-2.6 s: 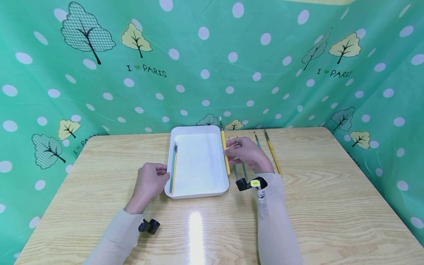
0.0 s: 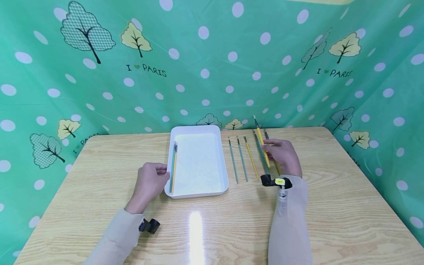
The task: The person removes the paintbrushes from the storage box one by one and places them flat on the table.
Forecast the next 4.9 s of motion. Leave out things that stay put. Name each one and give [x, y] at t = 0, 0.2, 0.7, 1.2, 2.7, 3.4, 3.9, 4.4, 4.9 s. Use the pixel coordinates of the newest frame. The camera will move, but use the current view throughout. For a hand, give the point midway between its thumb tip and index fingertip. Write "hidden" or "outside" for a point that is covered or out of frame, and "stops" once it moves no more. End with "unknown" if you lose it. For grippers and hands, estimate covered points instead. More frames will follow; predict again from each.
thick yellow paintbrush: [262, 143] [265, 144] [273, 146] [279, 146] [283, 152] stops
right hand: [262, 144] [265, 146] [274, 148] [281, 150] [285, 157] [285, 156] [277, 149] [262, 144] [248, 143]

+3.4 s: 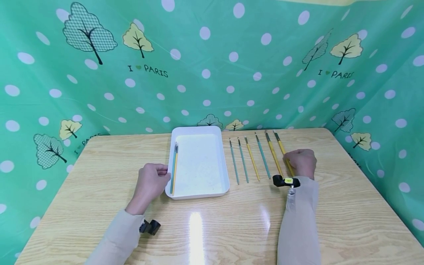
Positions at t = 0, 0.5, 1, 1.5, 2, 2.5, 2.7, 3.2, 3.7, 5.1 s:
right hand: [286, 157] [278, 150] [263, 145] [249, 144] [235, 144] [223, 147] [218, 148] [207, 153] [196, 157] [184, 166]

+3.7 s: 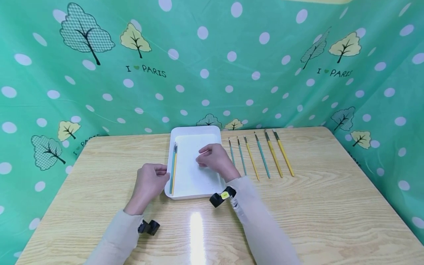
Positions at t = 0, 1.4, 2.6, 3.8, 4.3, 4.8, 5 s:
thin yellow paintbrush: [175, 170] [175, 170] [178, 169] [192, 166] [196, 167] [198, 165] [200, 164]
right hand: [195, 157] [183, 166] [179, 168] [188, 171] [194, 170] [195, 169] [196, 166]

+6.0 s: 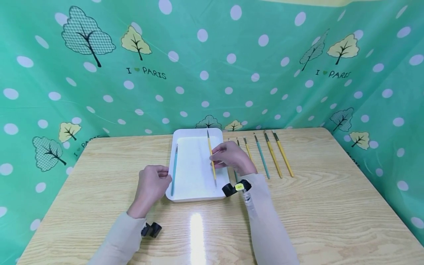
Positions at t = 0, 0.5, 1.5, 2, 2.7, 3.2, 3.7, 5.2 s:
thin yellow paintbrush: [212, 158] [218, 156] [235, 152] [242, 151] [256, 147] [266, 147] [281, 150] [294, 153]
right hand: [208, 157] [215, 155] [232, 152] [240, 151] [253, 147] [264, 148] [278, 149] [295, 155]

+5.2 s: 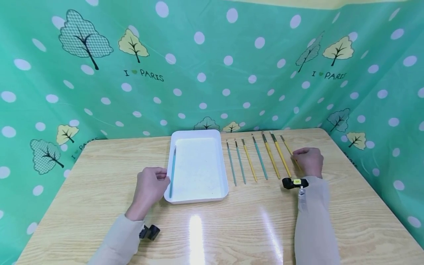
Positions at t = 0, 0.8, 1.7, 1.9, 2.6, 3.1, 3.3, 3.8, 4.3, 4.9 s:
teal paintbrush: [173, 172] [173, 172] [173, 172] [173, 172] [173, 172] [203, 171] [204, 171] [204, 172] [207, 169] [213, 165]
right hand: [292, 155] [285, 146] [224, 154] [205, 163] [195, 171] [199, 174] [201, 177] [198, 173] [203, 166] [209, 162]

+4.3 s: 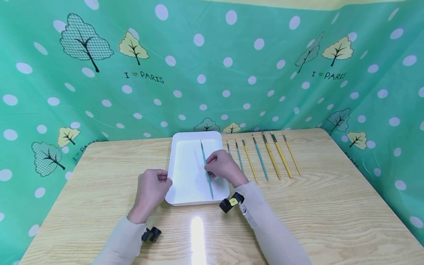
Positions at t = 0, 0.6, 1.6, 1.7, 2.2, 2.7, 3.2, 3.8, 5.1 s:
teal paintbrush: [207, 170] [213, 166] [240, 159] [242, 157] [255, 152] [266, 151] [278, 152] [291, 151] [303, 154]
right hand: [203, 167] [209, 163] [235, 150] [238, 150] [250, 146] [261, 146] [273, 145] [289, 145] [303, 151]

